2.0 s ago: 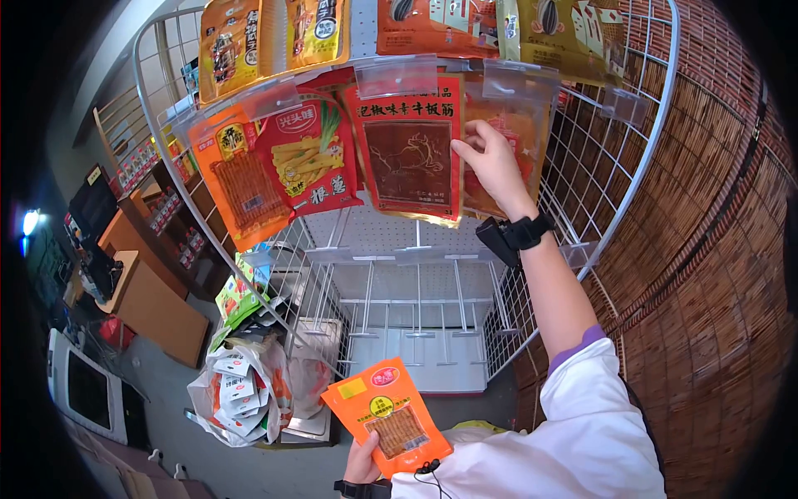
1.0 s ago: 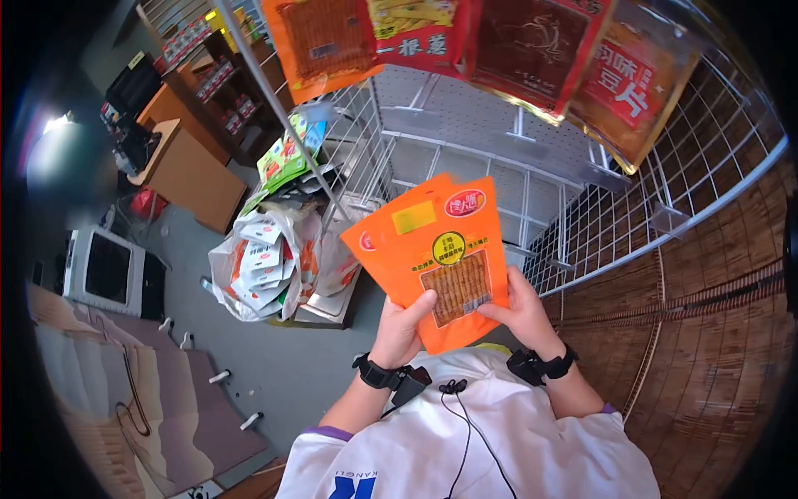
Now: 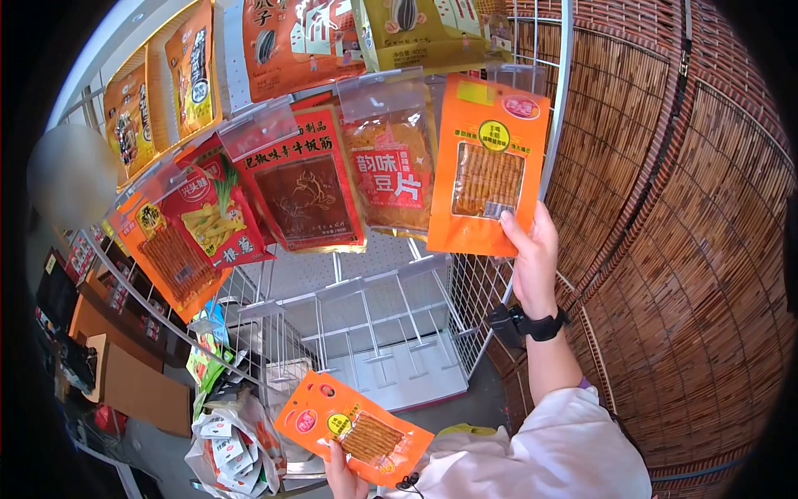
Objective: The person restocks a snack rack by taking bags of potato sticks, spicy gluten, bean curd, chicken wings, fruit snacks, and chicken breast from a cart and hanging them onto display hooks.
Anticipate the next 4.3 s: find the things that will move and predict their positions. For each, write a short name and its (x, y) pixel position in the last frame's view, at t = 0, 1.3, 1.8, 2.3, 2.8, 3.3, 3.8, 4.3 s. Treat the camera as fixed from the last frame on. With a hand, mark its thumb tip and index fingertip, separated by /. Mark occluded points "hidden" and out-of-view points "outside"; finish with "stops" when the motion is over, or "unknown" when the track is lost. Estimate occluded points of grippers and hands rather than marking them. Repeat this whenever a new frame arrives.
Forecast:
orange spicy strip packet with yellow sticker: (489, 168) (478, 145) (457, 131) (447, 130) (433, 128) stops
orange spicy strip packet: (358, 430) (359, 432) (354, 438) (354, 442) (366, 436) (447, 295) (467, 245) (491, 160)
orange spicy strip packet: (299, 418) (296, 423) (301, 432) (300, 437) (300, 425) (346, 429) stops
right hand: (506, 215)/(509, 192) (495, 179)/(504, 139) (480, 152)/(471, 120) (409, 315)/(399, 299) (378, 426)/(371, 413) (469, 289)/(463, 275) (496, 241)/(495, 221) (520, 154)/(520, 144)

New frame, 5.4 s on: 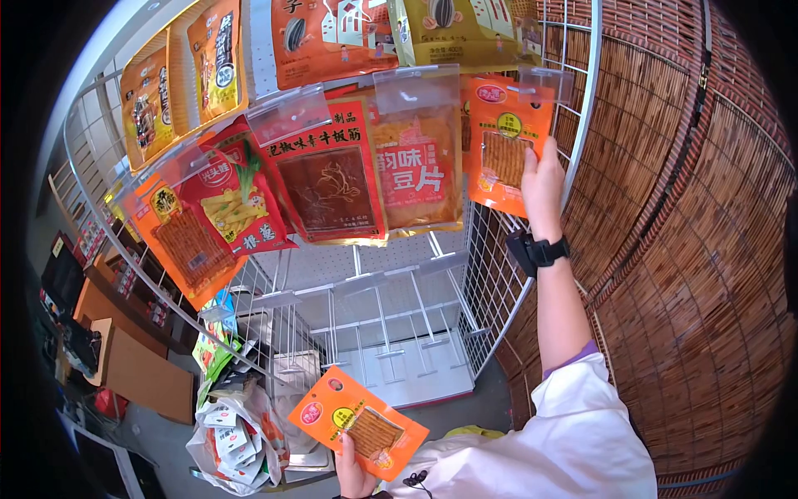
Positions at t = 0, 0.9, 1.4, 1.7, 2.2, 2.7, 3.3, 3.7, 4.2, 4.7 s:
orange spicy strip packet: (509, 147) (470, 102) (470, 102) (470, 102) (470, 102) (470, 102) hidden hidden hidden hidden
orange spicy strip packet: (359, 423) (377, 416) (520, 175) (516, 159) stops
left hand: (346, 437)/(355, 424) (366, 435)/(367, 417) (381, 438)/(389, 420) unknown
right hand: (531, 149)/(539, 143) (398, 403)/(389, 392) (554, 165)/(549, 161) (550, 150)/(544, 147) (550, 150)/(544, 147) (536, 167)/(549, 156) (343, 448)/(339, 445) (218, 470)/(218, 470) (215, 467)/(215, 467) (194, 447)/(197, 445)

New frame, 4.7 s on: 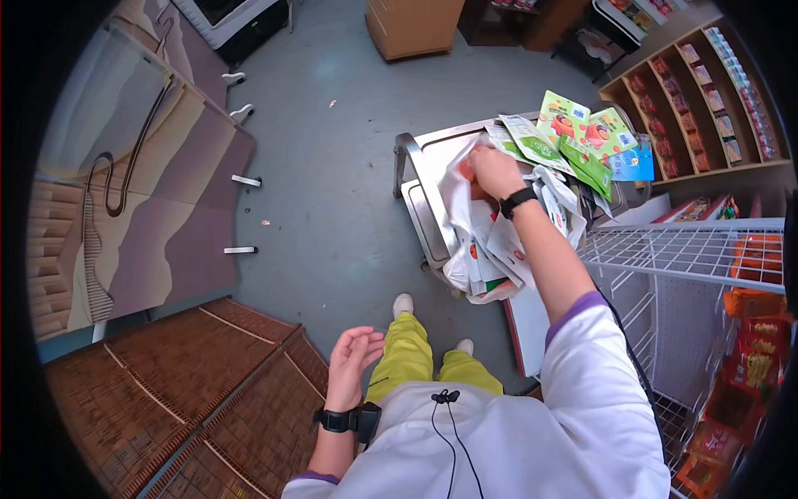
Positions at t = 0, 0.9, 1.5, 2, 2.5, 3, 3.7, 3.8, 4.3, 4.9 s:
orange spicy strip packet with yellow sticker: (471, 170) (606, 377) (649, 458) (698, 475) (697, 481) (698, 482) (702, 476) stops
left hand: (363, 337)/(370, 330) (602, 397)/(608, 374) (624, 458)/(622, 453) (615, 462)/(615, 453) (612, 460)/(611, 452) (610, 462)/(610, 454) (607, 464)/(607, 456) (607, 464)/(607, 456) (600, 448)/(600, 441) (537, 402)/(539, 392)
right hand: (480, 164)/(479, 163) (636, 389)/(640, 382) (647, 478)/(659, 471) (694, 494)/(700, 494) outside unknown

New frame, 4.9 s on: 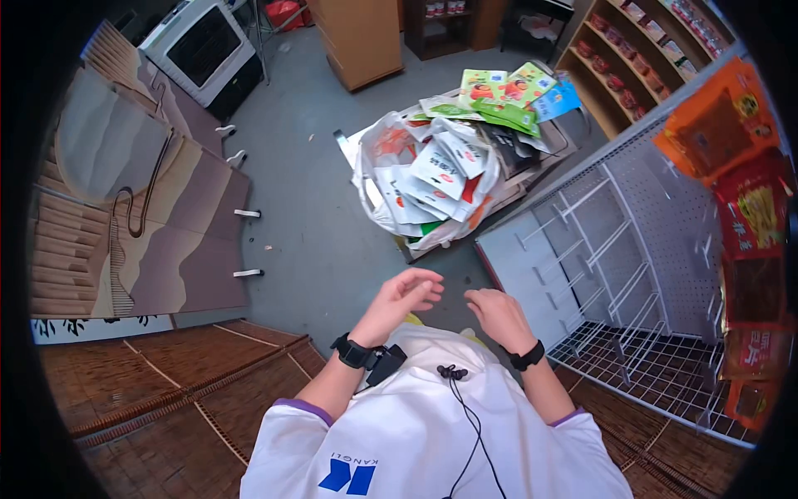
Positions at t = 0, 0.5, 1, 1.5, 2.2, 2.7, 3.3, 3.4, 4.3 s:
metal cart: (468, 160) (468, 160) (468, 160) (465, 147) (467, 143) (460, 148) (455, 142) (459, 137) (474, 144)
white chicken wing pouch: (449, 109) (449, 109) (449, 109) (449, 109) (449, 109) (449, 109) (449, 109) (448, 106) (422, 57)
left hand: (433, 286)/(443, 282) (365, 261)/(367, 239) (368, 202)/(355, 167) (381, 188)/(350, 170) (380, 184)/(345, 159) (382, 180)/(348, 156) (380, 183)/(347, 157) (381, 181)/(346, 153) (357, 113)/(350, 109)
right hand: (474, 305)/(472, 297) (416, 283)/(417, 273) (442, 241)/(445, 231) (506, 319)/(503, 320) (416, 356)/(412, 356) (484, 267)/(480, 266) (471, 116)/(462, 106) (464, 120)/(452, 111) (468, 16)/(465, 19)

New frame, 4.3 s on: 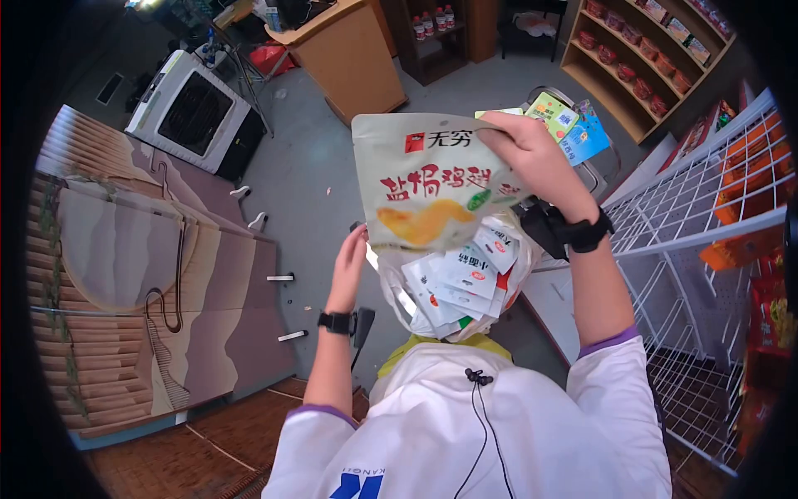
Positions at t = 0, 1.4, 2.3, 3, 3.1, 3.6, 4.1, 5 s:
white chicken wing pouch: (430, 181) (469, 316) (656, 296) (665, 278) (670, 265) (683, 231) stops
white chicken wing pouch: hidden (443, 247) hidden (488, 302) (486, 301) (474, 304) (512, 326) (661, 297)
left hand: (370, 244)/(361, 228) (420, 339)/(432, 313) unknown
right hand: (484, 136)/(479, 135) (494, 356)/(505, 335) (676, 329)/(681, 315) (686, 308)/(689, 297) (691, 295)/(695, 284) (681, 290)/(681, 288) (553, 336)/(548, 317) (684, 323)/(688, 309)

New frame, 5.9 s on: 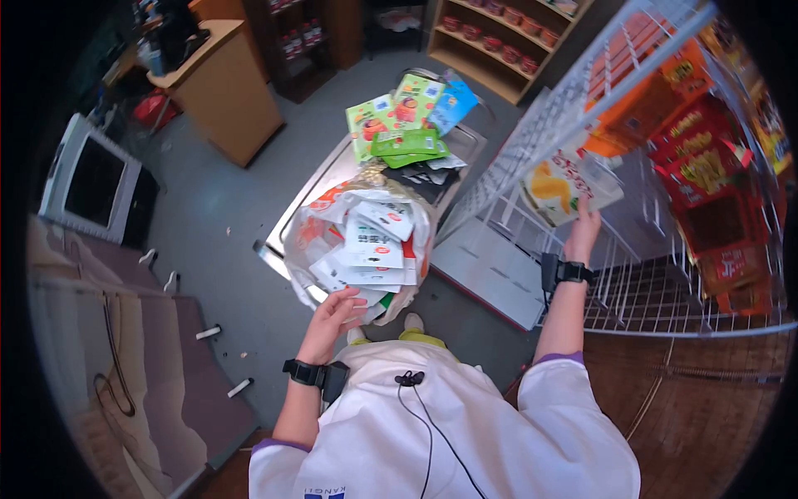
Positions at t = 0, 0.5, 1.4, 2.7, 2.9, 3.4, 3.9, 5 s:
light green fruit snack pouch: (370, 125) (370, 125) (372, 125) (346, 206) (345, 232) (299, 289) (310, 305) (333, 247)
light green fruit snack pouch: (413, 101) (413, 101) (413, 101) (413, 101) (413, 101) (407, 103) (401, 110) (368, 304)
left hand: (351, 302)/(358, 293) (306, 299)/(291, 273) (321, 360)/(302, 352) (348, 220)/(320, 194) (351, 238)/(339, 207) (313, 294)/(308, 289) (328, 305)/(318, 303) (349, 339)/(347, 322)
right hand: (584, 196)/(584, 190) (457, 225)/(459, 220) (378, 99)/(379, 100) (377, 152)/(389, 142) (372, 156)/(382, 148) (424, 101)/(426, 105) (415, 113)/(420, 117) (424, 253)/(423, 258)

